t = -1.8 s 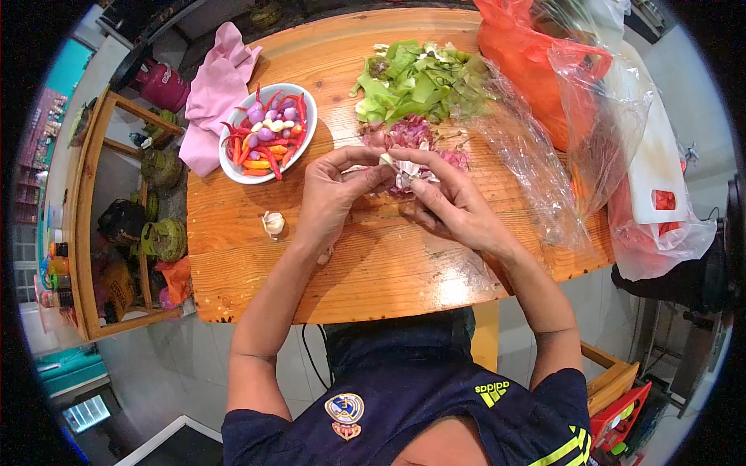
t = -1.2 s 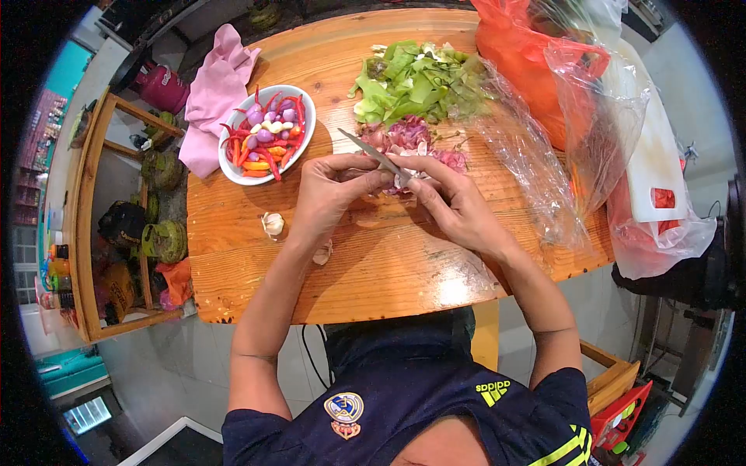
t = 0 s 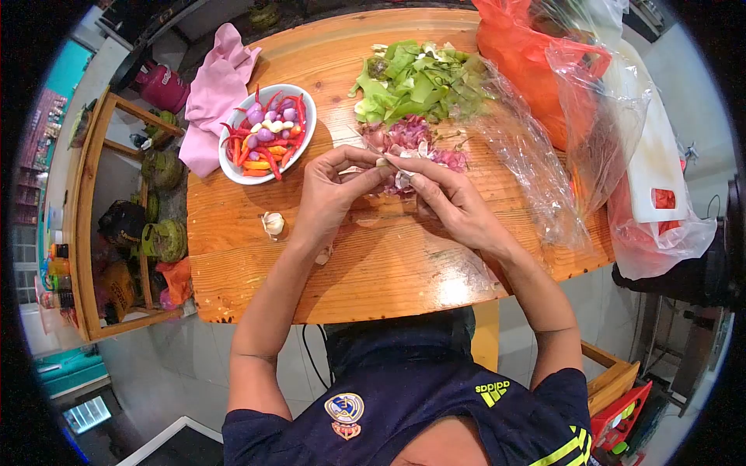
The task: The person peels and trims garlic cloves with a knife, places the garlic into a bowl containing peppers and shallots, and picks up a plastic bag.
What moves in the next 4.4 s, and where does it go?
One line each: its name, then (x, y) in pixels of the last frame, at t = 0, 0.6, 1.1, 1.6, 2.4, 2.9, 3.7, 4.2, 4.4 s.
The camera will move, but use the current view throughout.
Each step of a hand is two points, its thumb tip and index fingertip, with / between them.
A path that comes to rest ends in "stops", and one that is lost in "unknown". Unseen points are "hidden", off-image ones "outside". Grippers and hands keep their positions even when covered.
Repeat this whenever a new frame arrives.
left hand: (381, 170)/(380, 163) (383, 172)/(380, 163) (380, 172)/(381, 162) (373, 164)/(376, 154) (368, 162)/(371, 150) (363, 163)/(371, 147) (367, 157)/(377, 151) (372, 163)/(378, 149) (372, 167)/(379, 151)

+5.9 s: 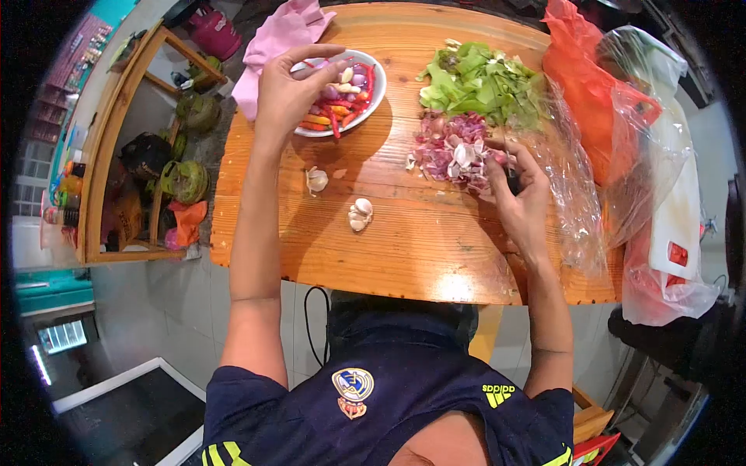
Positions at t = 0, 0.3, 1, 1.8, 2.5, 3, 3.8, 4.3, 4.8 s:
black-handled kitchen knife: (512, 172) (504, 160) (402, 204) (393, 203) (451, 220) (456, 218) (511, 208) (720, 184) (713, 255)
partial garlic bulb with stem: (316, 179) (318, 180) (347, 213) (364, 235) (389, 107) (612, 200) stops
cluster of garlic cloves: (360, 214) (360, 214) (360, 214) (384, 228) (445, 246) (449, 252) (424, 211) (402, 197) (408, 210)
clear plastic bag: (635, 181) (635, 181) (635, 181) (635, 181) (635, 181) (635, 181) (635, 181) (652, 189) (653, 151)
left hand: (340, 65)/(338, 56) (316, 170)/(310, 146) (353, 228)/(344, 195) (337, 229)/(338, 217) (427, 67)/(435, 50) (663, 109)/(670, 96) (422, 209)/(433, 196) (395, 200)/(409, 181) (410, 215)/(413, 200)
right hand: (490, 161)/(491, 146) (486, 167)/(487, 169) (392, 231)/(395, 191) (381, 233)/(393, 220) (444, 250)/(452, 240) (453, 255)/(453, 240) (478, 201)/(501, 154) (696, 175)/(696, 183) (717, 215)/(722, 210)

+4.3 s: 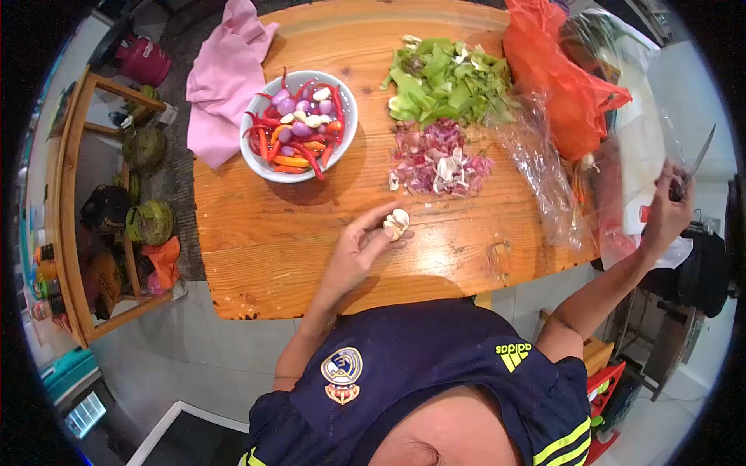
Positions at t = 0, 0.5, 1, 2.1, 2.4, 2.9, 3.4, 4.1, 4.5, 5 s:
black-handled kitchen knife: (690, 172) (681, 241) (447, 217) (467, 201) (456, 207) (432, 224) (432, 225) (438, 225) (437, 222) (474, 179)
cluster of garlic cloves: (396, 223) (407, 232) (433, 248) (407, 212) (390, 206) (381, 212) (387, 212) (389, 220) (387, 217) (391, 205)
plump garlic clove: hidden hidden hidden (434, 207) (423, 201) (418, 208) (423, 210) (423, 229) (421, 221) (420, 206)
left hand: (392, 230)/(398, 204) (407, 238)/(405, 222) (431, 258)/(430, 243) (426, 210)/(427, 204) (416, 205)/(415, 194) (409, 218)/(406, 201) (415, 220)/(414, 206) (417, 234)/(420, 222) (414, 227)/(415, 211) (416, 213)/(420, 189)
right hand: (666, 163)/(666, 169) (686, 210)/(691, 202) (432, 260)/(443, 243) (434, 218)/(435, 204) (455, 213)/(446, 187) (440, 236)/(432, 197) (438, 239)/(431, 207) (454, 230)/(448, 232) (452, 225)/(443, 228) (486, 176)/(460, 168)

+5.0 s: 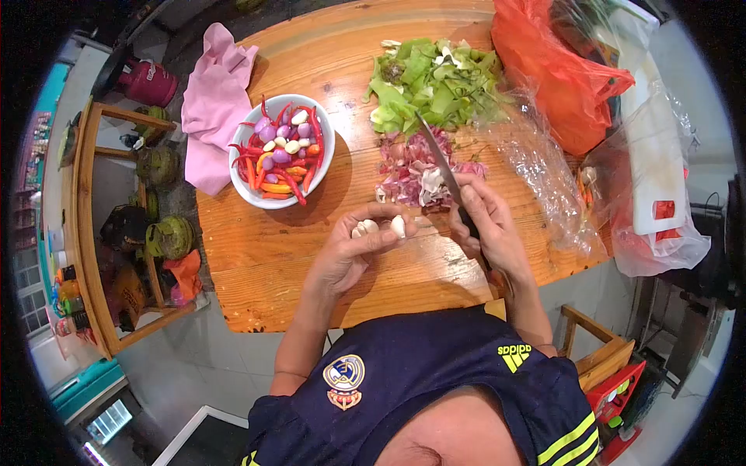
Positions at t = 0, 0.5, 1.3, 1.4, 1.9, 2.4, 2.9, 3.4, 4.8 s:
black-handled kitchen knife: (455, 192) (442, 211) (427, 211) (430, 209) (427, 213) (434, 212) (426, 218) (427, 208) (424, 211)
cluster of garlic cloves: (365, 228) (376, 202) (374, 208) (376, 207) (375, 208) (377, 207) (375, 211) stops
plump garlic clove: (397, 226) (410, 191) (408, 197) stops
left hand: (392, 235)/(398, 207) (402, 196)/(406, 178) (395, 202)/(404, 183) (397, 202)/(406, 182) (395, 201)/(401, 184) (401, 203)/(405, 184) (403, 208)/(408, 186) (405, 215)/(407, 196) (402, 209)/(399, 196)
right hand: (466, 189)/(440, 182) (447, 209)/(432, 178) (442, 221)/(419, 197) (447, 219)/(421, 196) (439, 222)/(419, 200) (441, 218)/(424, 194) (439, 222)/(424, 184) (440, 218)/(420, 196) (436, 221)/(418, 200)

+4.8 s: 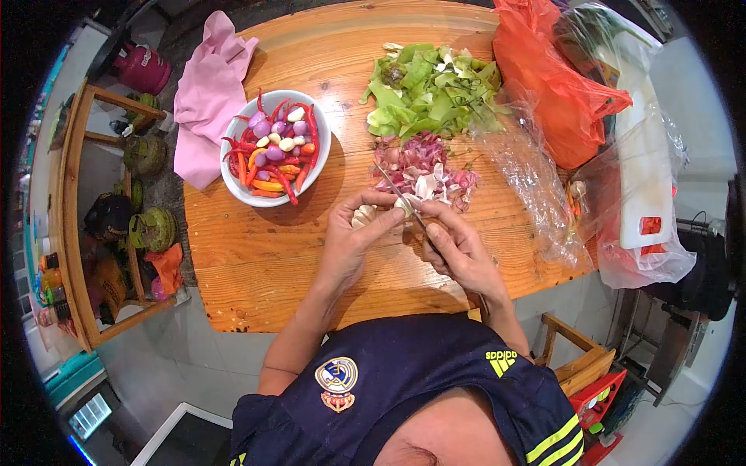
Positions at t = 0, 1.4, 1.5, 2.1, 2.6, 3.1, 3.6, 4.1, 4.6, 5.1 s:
black-handled kitchen knife: (418, 218) (421, 214) (422, 213) (422, 217) (426, 217) (423, 218) (430, 215) (427, 217) (437, 210) (412, 231)
plump garlic clove: (403, 206) (404, 210) (406, 211) (406, 213) (408, 214) (405, 213) (409, 212) (406, 211) (387, 207) (390, 206)
left hand: (396, 214)/(394, 201) (399, 217)/(401, 203) (399, 217)/(401, 201) (399, 218)/(402, 203) (399, 218)/(403, 202) (401, 219)/(404, 204) (397, 215)/(403, 202) (407, 221)/(406, 202) (384, 214)/(384, 196) (385, 215)/(376, 199)
right hand: (430, 229)/(412, 206) (433, 224)/(414, 206) (436, 221)/(416, 208) (437, 220)/(413, 210) (441, 218)/(418, 213) (437, 221)/(414, 214) (446, 216)/(418, 216) (445, 217)/(416, 213) (444, 207)/(432, 207) (424, 239)/(411, 207)

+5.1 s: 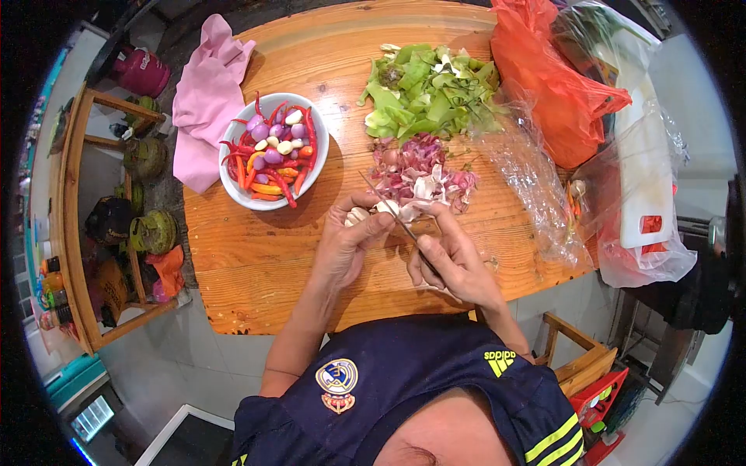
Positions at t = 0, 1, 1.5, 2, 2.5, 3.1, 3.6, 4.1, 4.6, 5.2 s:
black-handled kitchen knife: (410, 233) (411, 232) (414, 229) (429, 221) (416, 232) (413, 225) (416, 224) (423, 218) (419, 213) (416, 221)
left hand: (383, 217)/(374, 201) (384, 216)/(378, 201) (384, 216)/(378, 202) (391, 222)/(392, 201) stops
right hand: (422, 241)/(409, 209) (419, 240)/(402, 207) (420, 236)/(400, 210) (432, 225)/(417, 199) (421, 239)/(412, 194) (422, 232)/(402, 207) (419, 229)/(404, 206) (442, 214)/(411, 202) (429, 222)/(410, 198) (427, 229)/(407, 204)

